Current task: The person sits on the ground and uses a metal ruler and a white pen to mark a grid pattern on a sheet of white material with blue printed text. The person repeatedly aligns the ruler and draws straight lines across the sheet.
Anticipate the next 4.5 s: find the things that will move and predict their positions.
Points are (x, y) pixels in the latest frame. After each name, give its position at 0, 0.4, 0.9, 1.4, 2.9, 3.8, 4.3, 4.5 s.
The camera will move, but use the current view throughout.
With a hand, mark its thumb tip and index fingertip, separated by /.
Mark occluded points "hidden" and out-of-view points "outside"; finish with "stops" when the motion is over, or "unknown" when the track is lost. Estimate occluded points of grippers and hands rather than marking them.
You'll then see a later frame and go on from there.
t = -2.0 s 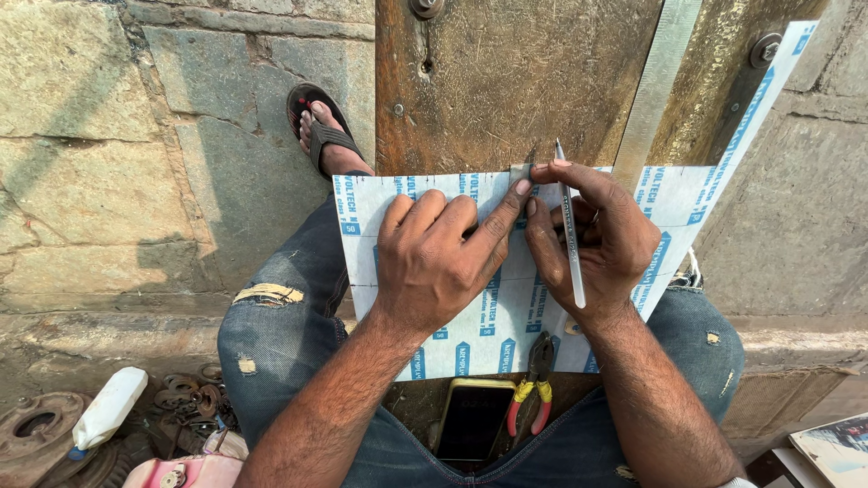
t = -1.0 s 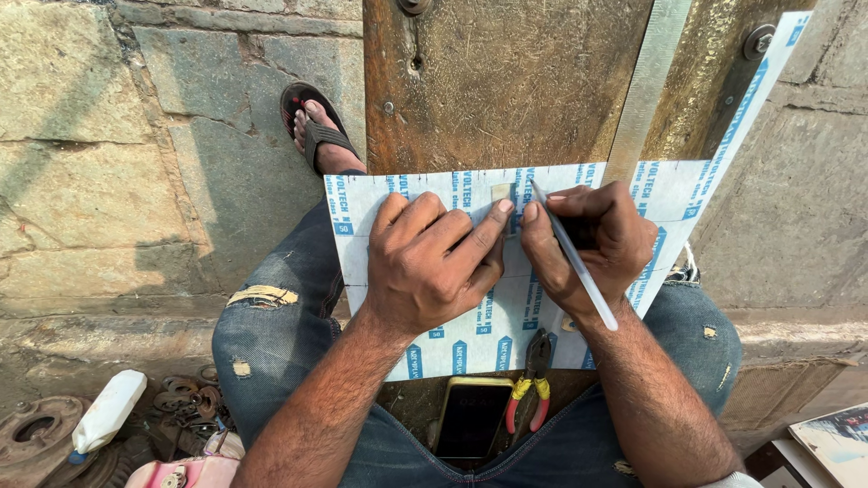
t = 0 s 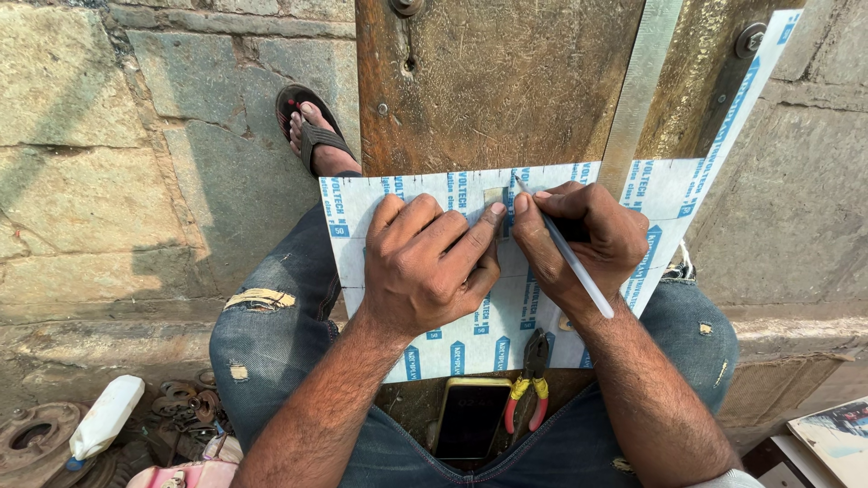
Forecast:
white pen: (563, 247) (583, 238) (558, 228) (561, 228) (572, 239) (625, 242) (569, 347) (559, 316)
small rectangular metal guide piece: (495, 206) (505, 190) (504, 179) (507, 177) (507, 178) (509, 168) (488, 264) (502, 301)
left hand: (482, 237)/(492, 213) (495, 229)/(504, 193) (493, 222)/(503, 184) (494, 220)/(505, 182) (495, 226)/(506, 181) (495, 213)/(504, 173) (467, 297)/(485, 269) (491, 327)/(496, 307)
right hand: (524, 197)/(548, 215) (535, 190)/(543, 173) (505, 207)/(522, 171) (506, 204)/(524, 172) (529, 196)/(555, 203) (593, 172)/(602, 182) (544, 328)/(548, 299) (533, 308)/(531, 278)

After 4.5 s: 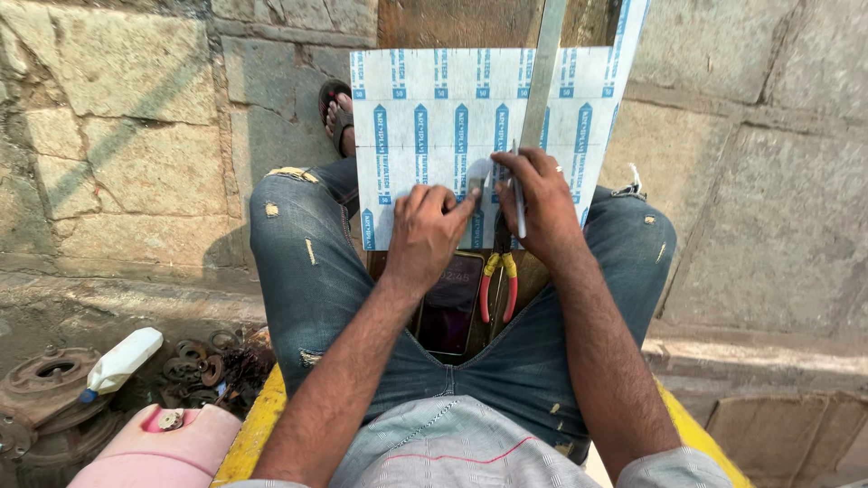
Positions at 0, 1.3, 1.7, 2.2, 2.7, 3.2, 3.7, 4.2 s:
white pen: (518, 191) (514, 198) (517, 195) (511, 193) (516, 194) (532, 114) (520, 89) (520, 91)
small rectangular metal guide piece: (477, 190) (471, 162) (471, 160) (471, 161) (470, 163) (478, 137) (487, 68) (487, 67)
left hand: (469, 214)/(473, 196) (464, 192)/(469, 162) (464, 195)/(469, 160) (462, 194)/(468, 161) (461, 195)/(466, 161) (471, 168)/(478, 135) (482, 95)/(486, 70) (479, 97)/(487, 63)
right hand: (499, 185)/(495, 156) (485, 178)/(492, 146) (495, 166)/(505, 168) (484, 169)/(497, 176) (492, 166)/(499, 175) (514, 85)/(513, 66) (494, 89)/(500, 48) (491, 88)/(499, 49)

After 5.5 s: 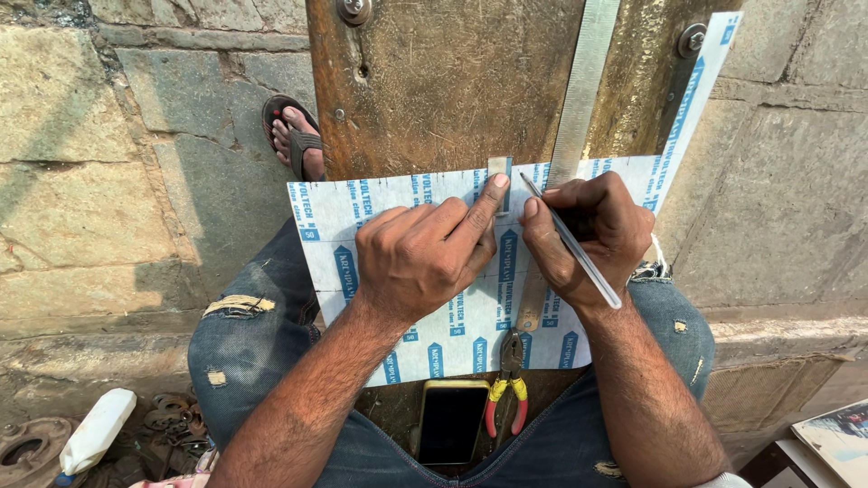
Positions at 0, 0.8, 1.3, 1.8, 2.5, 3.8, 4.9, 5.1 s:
white pen: (570, 240) (567, 237) (577, 242) (560, 240) (561, 240) (557, 328) (531, 301) (529, 301)
small rectangular metal guide piece: (499, 179) (499, 179) (495, 197) (491, 210) (491, 210) hidden (491, 272) (491, 271)
left hand: (486, 223)/(500, 179) (490, 225)/(500, 178) (484, 229)/(497, 198) (484, 236)/(489, 221) (484, 236)/(488, 219) (484, 312)/(478, 287) (481, 301)/(491, 277) (481, 299)/(491, 277)
right hand: (531, 201)/(559, 202) (526, 198)/(550, 208) (540, 194)/(565, 212) (521, 200)/(546, 211) (520, 199)/(547, 209) (530, 310)/(527, 288) (503, 294)/(502, 260) (502, 293)/(503, 259)

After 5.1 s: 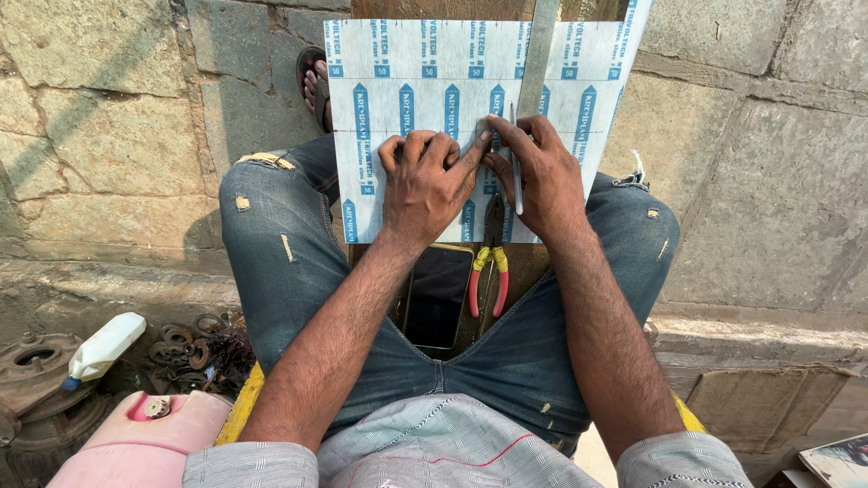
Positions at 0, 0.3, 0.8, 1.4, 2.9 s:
white pen: (515, 163) (524, 164) (534, 174) (530, 171) (558, 112)
small rectangular metal guide piece: (484, 134) (483, 133) (483, 132) (482, 132) (455, 140)
long steel ruler: (536, 52) (536, 52) (536, 52) (536, 52) (559, 28)
left hand: (475, 168)/(484, 138) (475, 167)/(485, 137) (474, 172)/(484, 138) (475, 171)/(485, 136) (448, 174)/(454, 143)
right hand: (492, 155)/(494, 119) (493, 152)/(496, 121) (508, 140)/(521, 148) (500, 144)/(516, 150) (531, 100)/(542, 63)

